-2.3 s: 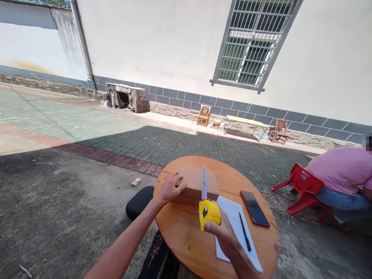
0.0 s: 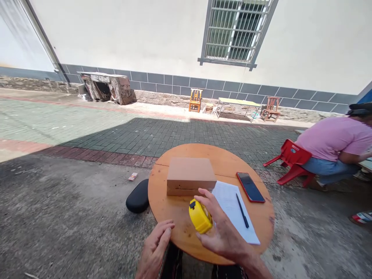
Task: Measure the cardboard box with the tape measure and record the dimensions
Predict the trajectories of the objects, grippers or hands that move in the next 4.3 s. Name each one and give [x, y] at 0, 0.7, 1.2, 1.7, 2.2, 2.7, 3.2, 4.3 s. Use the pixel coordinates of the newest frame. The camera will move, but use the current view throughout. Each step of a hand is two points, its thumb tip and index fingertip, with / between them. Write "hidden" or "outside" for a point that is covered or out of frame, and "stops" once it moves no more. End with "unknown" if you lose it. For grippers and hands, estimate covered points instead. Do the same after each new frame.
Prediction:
yellow tape measure: [200, 215] [191, 167] stops
black pen: [242, 211] [242, 211] [239, 205] [287, 223] [273, 224] [261, 219] stops
left hand: [171, 230]/[176, 227] [181, 241]/[184, 238] [223, 254]/[230, 242] [228, 243]/[231, 234] [240, 234]/[245, 233] [241, 235]/[246, 229] stops
right hand: [201, 232]/[193, 199] [220, 179]/[216, 176] [243, 214]/[238, 205] [280, 219]/[277, 215] [263, 214]/[256, 215] [248, 212]/[243, 213] stops

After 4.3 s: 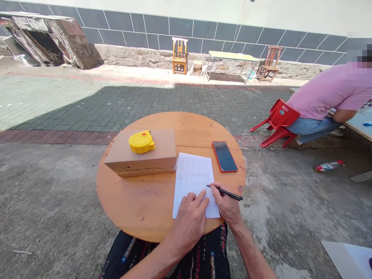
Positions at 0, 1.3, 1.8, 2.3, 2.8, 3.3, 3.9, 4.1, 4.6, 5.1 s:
black pen: [225, 192] [228, 193] [226, 192] [226, 193] [231, 192] [229, 192] [232, 193] [230, 192] [229, 192] [237, 193]
right hand: [213, 186]/[209, 187] [216, 186]/[211, 187] [214, 186]/[210, 188] [214, 186]/[210, 188] [218, 185]/[213, 187] [216, 186]/[212, 188] [219, 185]/[215, 188] [217, 185]/[214, 188] [217, 186]/[213, 188] [223, 183]/[220, 182]

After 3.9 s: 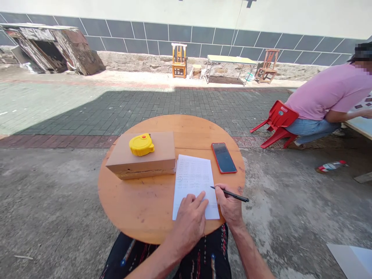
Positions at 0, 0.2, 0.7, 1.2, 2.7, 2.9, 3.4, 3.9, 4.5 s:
yellow tape measure: [141, 144] [141, 144] [141, 144] [141, 144] [141, 144] [141, 144] [141, 144] [141, 144] [149, 189]
black pen: [230, 194] [228, 193] [228, 193] [235, 193] [208, 187] stops
left hand: [201, 211]/[209, 205] [201, 210]/[209, 205] [200, 211]/[209, 206] [201, 210]/[209, 205] [183, 220]/[186, 206] [185, 217]/[187, 204] [185, 219]/[186, 206] [190, 221]/[189, 202] [183, 220]/[188, 206]
right hand: [218, 186]/[214, 189] [216, 186]/[213, 189] [216, 187]/[212, 189] [221, 184]/[219, 183] [223, 188]/[216, 178] [223, 188]/[217, 179] [224, 188]/[219, 181] [149, 155]/[158, 139] [150, 196]/[139, 177]

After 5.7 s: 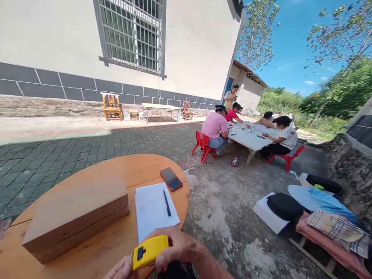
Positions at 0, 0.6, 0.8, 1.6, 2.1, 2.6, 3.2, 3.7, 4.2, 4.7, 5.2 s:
brown cardboard box: [78, 213] [78, 213] [78, 213] [78, 213] [78, 213] [78, 213] [78, 213] [78, 213] [78, 213] [78, 213] [87, 215]
yellow tape measure: [151, 252] [141, 175] [134, 166] [138, 164] [135, 167] [133, 175] [132, 175] [133, 169] [124, 196] [151, 209] [175, 204]
right hand: [154, 267]/[142, 250] [143, 178]/[142, 176] [136, 165]/[136, 164] [143, 162]/[142, 163] [136, 164]/[135, 166] [134, 171]/[133, 172] [133, 170]/[133, 172] [135, 165]/[135, 166] [129, 193]/[127, 186] [152, 207]/[151, 196] [180, 200]/[171, 197]

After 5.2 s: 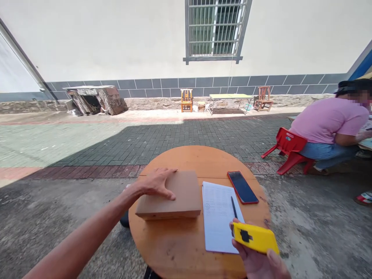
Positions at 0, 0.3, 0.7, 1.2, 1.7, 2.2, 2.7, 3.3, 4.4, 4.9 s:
brown cardboard box: [171, 195] [172, 209] [173, 198] stops
yellow tape measure: [255, 238] [258, 240] [248, 226] [217, 245] [225, 177] [226, 174] [224, 179] [224, 179] [204, 252] [204, 263]
left hand: [175, 199]/[177, 170] [161, 223]/[174, 209] [173, 209]/[180, 196] [189, 248]/[186, 250] [138, 176]/[134, 184] [145, 180]/[142, 185] [149, 179]/[143, 187] [151, 177]/[143, 186] [163, 167]/[157, 174] [179, 170]/[171, 176]
right hand: [268, 242]/[250, 225] [272, 247]/[256, 226] [266, 233]/[246, 210] [229, 265]/[221, 224] [233, 176]/[229, 173] [231, 173]/[229, 170] [229, 177]/[226, 176] [229, 178]/[227, 177] [186, 270]/[212, 237] unknown

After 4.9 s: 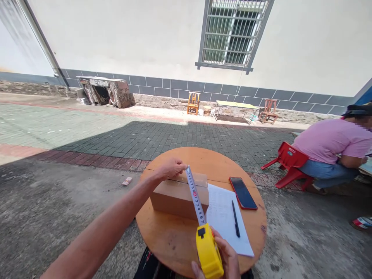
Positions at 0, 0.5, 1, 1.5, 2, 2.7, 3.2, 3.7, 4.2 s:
brown cardboard box: [180, 195] [180, 195] [180, 195] [180, 195] [180, 195] [178, 193] [168, 200] [171, 198] [175, 195]
yellow tape measure: [209, 252] [189, 251] [184, 245] [186, 247] [187, 246] [209, 253] [209, 261] [198, 261] [179, 232]
left hand: [190, 168]/[181, 171] [193, 170]/[185, 172] [191, 170]/[184, 172] [190, 171]/[189, 176] [190, 170]/[189, 175] [175, 203]/[189, 173] [173, 186]/[177, 182] [158, 215]/[163, 191] [154, 215]/[164, 194]

